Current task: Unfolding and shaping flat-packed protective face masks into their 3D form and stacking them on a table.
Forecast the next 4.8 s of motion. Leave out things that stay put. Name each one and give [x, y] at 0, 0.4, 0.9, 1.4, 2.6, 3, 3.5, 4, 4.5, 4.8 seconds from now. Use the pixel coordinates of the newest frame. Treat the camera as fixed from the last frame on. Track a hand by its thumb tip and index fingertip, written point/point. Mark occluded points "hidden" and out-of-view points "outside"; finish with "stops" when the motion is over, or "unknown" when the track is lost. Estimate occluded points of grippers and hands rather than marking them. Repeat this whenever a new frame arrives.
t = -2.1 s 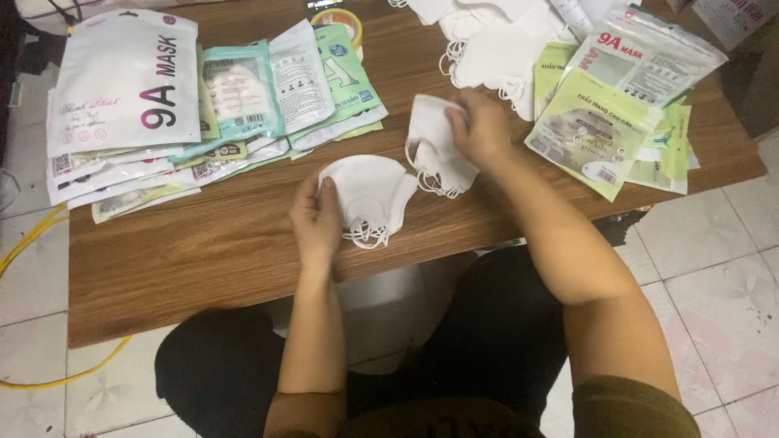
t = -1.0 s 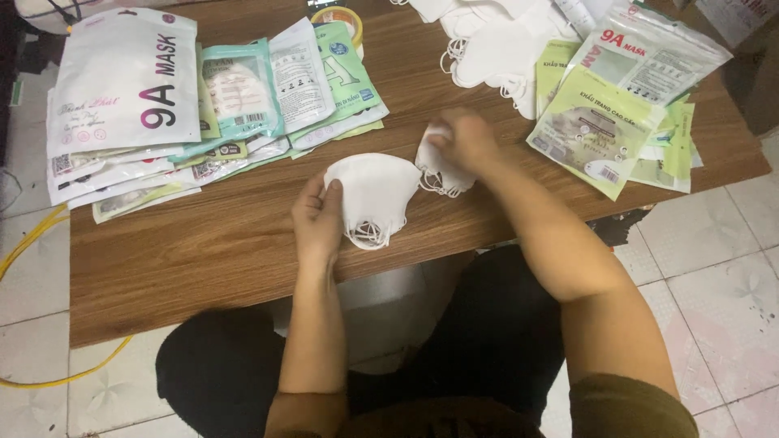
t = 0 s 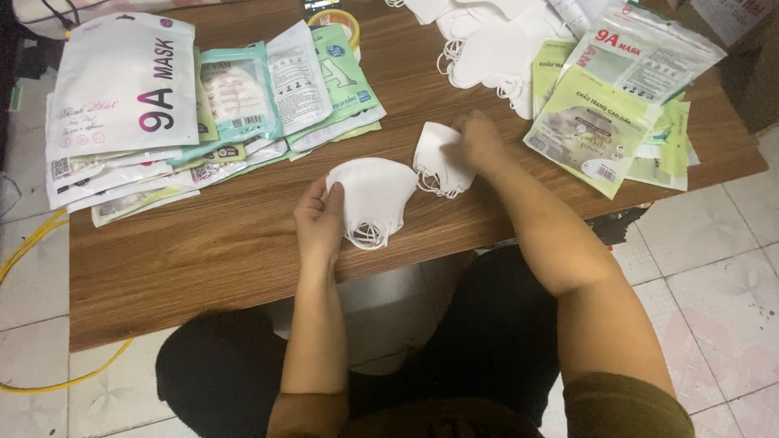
stack of white folded masks: [370, 197] [369, 197] [365, 198] [363, 194] [386, 209] [384, 208] [383, 213] [395, 212] stops
white face mask: [439, 153] [421, 137] [385, 199] [366, 189] hidden hidden hidden hidden hidden hidden
white face mask: hidden hidden [460, 150] [443, 154] [384, 202] [381, 200] [381, 199] hidden hidden hidden
white face mask: hidden hidden hidden hidden [441, 156] [441, 156] [434, 156] [385, 198] stops
white face mask: hidden hidden hidden hidden hidden hidden hidden [491, 165] [491, 165] [471, 161]
left hand: [339, 185]/[340, 172] [340, 184]/[340, 171] [353, 182]/[354, 173] [327, 187]/[301, 158] [365, 204]/[364, 186] [361, 199]/[360, 185] [361, 196]/[359, 185] [350, 186]/[359, 192] [358, 189]/[357, 190] [357, 190]/[358, 191]
right hand: [446, 144]/[453, 129] [430, 125]/[432, 114] [379, 179]/[377, 175] [445, 148]/[454, 124] [449, 158]/[459, 127] [451, 156]/[462, 128] [442, 149]/[445, 135] [384, 191]/[381, 173] [427, 139]/[431, 129] [439, 167]/[454, 139]

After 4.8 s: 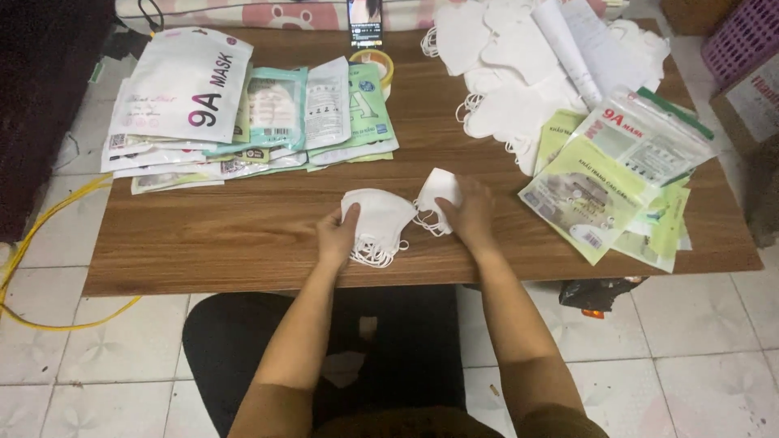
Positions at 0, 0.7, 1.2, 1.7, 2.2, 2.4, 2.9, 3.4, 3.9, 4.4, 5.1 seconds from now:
stack of white folded masks: [376, 223] [377, 218] [378, 220] [379, 218] [364, 195] stops
bundle of white folded masks: hidden hidden hidden hidden [409, 227] [404, 234] [369, 225] [367, 189] [358, 203] [360, 213] [398, 227]
white face mask: [437, 196] [438, 169] [438, 162] [444, 182] [424, 175] [417, 183] [375, 178] [371, 126] [352, 158] [352, 178] hidden
white face mask: hidden hidden hidden hidden hidden [455, 194] [436, 210] [435, 211] [437, 213] [441, 209] [409, 226]
left hand: [359, 205]/[360, 206] [361, 206]/[361, 209] [358, 206]/[362, 207] [359, 200]/[360, 201] [374, 204]/[383, 199] [379, 215]/[391, 214] [343, 203]/[350, 198] [342, 193]/[353, 184] [321, 202]/[332, 196] [321, 211]/[330, 204] [375, 202]/[386, 197]
right hand: [437, 199]/[456, 177] [427, 206]/[439, 179] [429, 208]/[440, 187] [453, 189]/[458, 183] [417, 207]/[418, 199] [406, 215]/[407, 208] [436, 211]/[449, 192] [435, 214]/[453, 192] [448, 202]/[452, 197] [450, 198]/[454, 190] [415, 217]/[419, 191]

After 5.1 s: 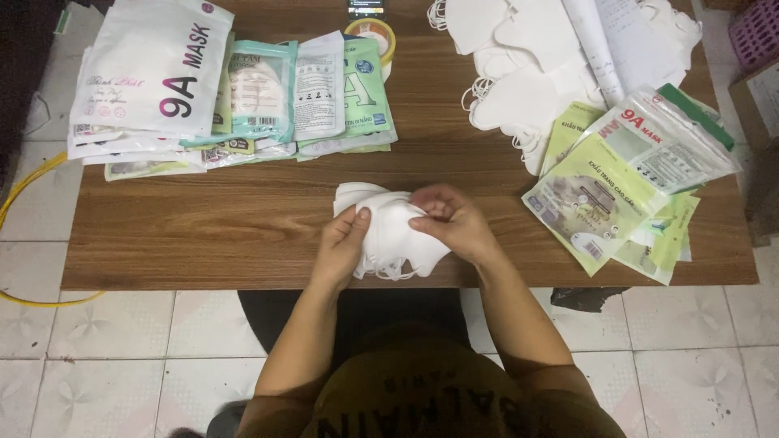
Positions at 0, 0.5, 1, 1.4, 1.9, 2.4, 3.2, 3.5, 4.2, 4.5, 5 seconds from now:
stack of white folded masks: [358, 197] [358, 197] [358, 197] [358, 197] [358, 197] [367, 224] [436, 181] [430, 175] stops
bundle of white folded masks: [392, 235] [401, 237] [398, 239] [398, 236] [401, 240] [255, 238] [360, 225] [348, 218] [385, 236] [374, 232] [372, 231]
white face mask: hidden hidden hidden hidden hidden [373, 242] [437, 204] [436, 205] [392, 241] [378, 233] [375, 232]
left hand: [368, 208]/[381, 201] [379, 216]/[394, 211] [370, 213]/[382, 209] [368, 211]/[380, 207] [359, 211]/[374, 205] [307, 205]/[308, 200] [330, 211]/[332, 203] [326, 209]/[332, 204] [373, 223]/[376, 220] [352, 217]/[357, 215] [348, 215]/[353, 213]
right hand: [411, 225]/[417, 195] [408, 220]/[416, 197] [413, 215]/[408, 210] [435, 204]/[427, 197] [419, 207]/[419, 197] [401, 204]/[403, 193] [440, 196]/[446, 173] [448, 189]/[452, 182] [396, 226]/[396, 219] [442, 180]/[454, 155] [443, 184]/[456, 158]

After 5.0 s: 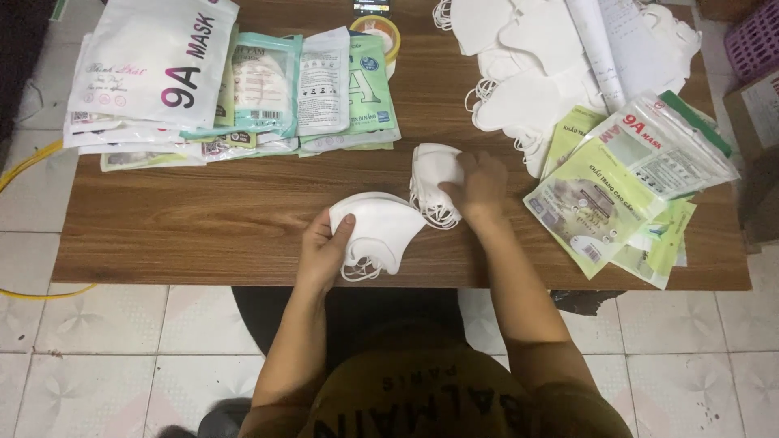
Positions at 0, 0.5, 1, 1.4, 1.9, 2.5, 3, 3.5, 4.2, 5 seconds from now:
white face mask: [437, 175] [442, 185] [437, 182] [389, 234] [382, 232] [382, 233] hidden hidden hidden hidden
white face mask: hidden hidden hidden [451, 172] [451, 172] [441, 185] [412, 222] [384, 235] stops
left hand: [351, 212]/[356, 210] [343, 211]/[348, 210] [340, 213]/[344, 208] [352, 213]/[357, 209] [354, 217]/[357, 211] [349, 223]/[342, 197] [353, 217]/[360, 211] [351, 218]/[356, 214] stops
right hand: [445, 185]/[459, 158] [447, 180]/[456, 170] [468, 169]/[464, 165] [406, 213]/[403, 206] [430, 184]/[433, 180] [449, 181]/[455, 169] [420, 211]/[423, 196] [431, 193]/[430, 184] [452, 184]/[460, 163] [462, 178]/[468, 165]

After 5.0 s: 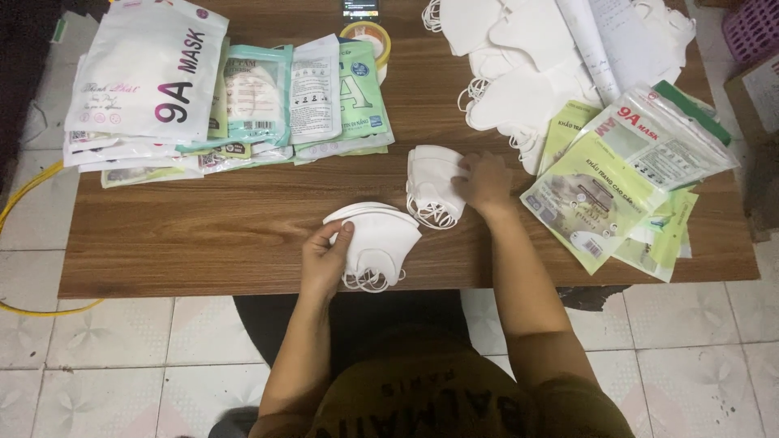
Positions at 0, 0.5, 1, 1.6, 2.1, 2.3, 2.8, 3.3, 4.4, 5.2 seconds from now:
bundle of white folded masks: [375, 238] [366, 235] [375, 237] [376, 237] [371, 229] [369, 230] [378, 234] [381, 229] [368, 224] [374, 226]
white face mask: [436, 178] [433, 182] [387, 238] [381, 240] [375, 229] [372, 229] hidden hidden hidden hidden
white face mask: hidden hidden [446, 177] [435, 176] [436, 177] [435, 187] [390, 239] [387, 232] hidden hidden
white face mask: hidden hidden hidden hidden hidden hidden [446, 174] [436, 174] [386, 229] [376, 229]
left hand: [348, 225]/[351, 221] [340, 220]/[345, 218] [347, 221]/[353, 220] [347, 220]/[353, 217] [345, 211]/[348, 205] [341, 213]/[349, 207] [360, 220]/[368, 215] [359, 214]/[369, 210] [344, 206]/[354, 200] [349, 210]/[356, 201]
right hand: [458, 179]/[464, 166] [458, 169]/[461, 164] [395, 219]/[401, 215] [446, 184]/[456, 158] [451, 174]/[454, 164] [449, 180]/[452, 173] [397, 224]/[403, 219] [443, 174]/[465, 144] [417, 206]/[420, 199] [447, 176]/[467, 148]

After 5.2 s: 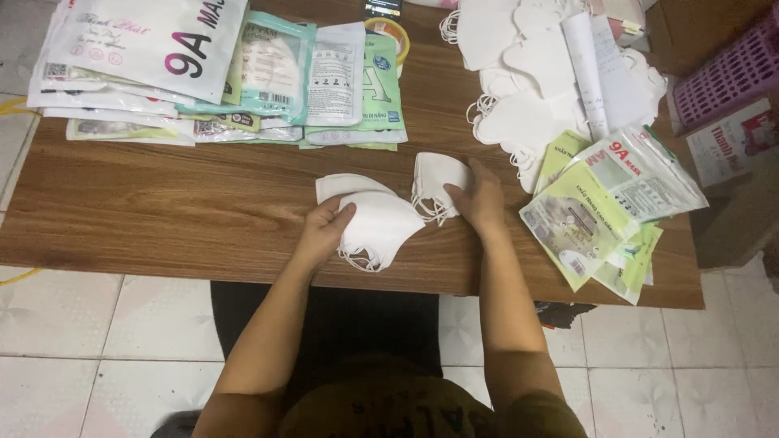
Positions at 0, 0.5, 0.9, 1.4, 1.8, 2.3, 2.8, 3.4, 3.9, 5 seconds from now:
white face mask: [442, 180] [441, 181] [454, 176] [381, 232] [382, 231] [380, 231] hidden hidden hidden hidden
white face mask: hidden hidden hidden [441, 179] [441, 179] [437, 182] [410, 221] [381, 232] stops
white face mask: hidden hidden hidden hidden hidden hidden [445, 176] [445, 176] [437, 182] [433, 196]
left hand: [352, 205]/[358, 196] [354, 207]/[359, 198] [354, 204]/[359, 195] [355, 209]/[362, 199] [360, 211]/[364, 199] [359, 210]/[364, 199] [356, 210]/[361, 199] [363, 217]/[365, 203] stops
right hand: [449, 184]/[471, 159] [452, 192]/[470, 168] [476, 181]/[485, 178] [393, 225]/[399, 220] [441, 183]/[447, 174] [456, 184]/[463, 174] [428, 201]/[430, 194] [395, 218]/[400, 211] [447, 192]/[467, 168] [459, 190]/[457, 188]

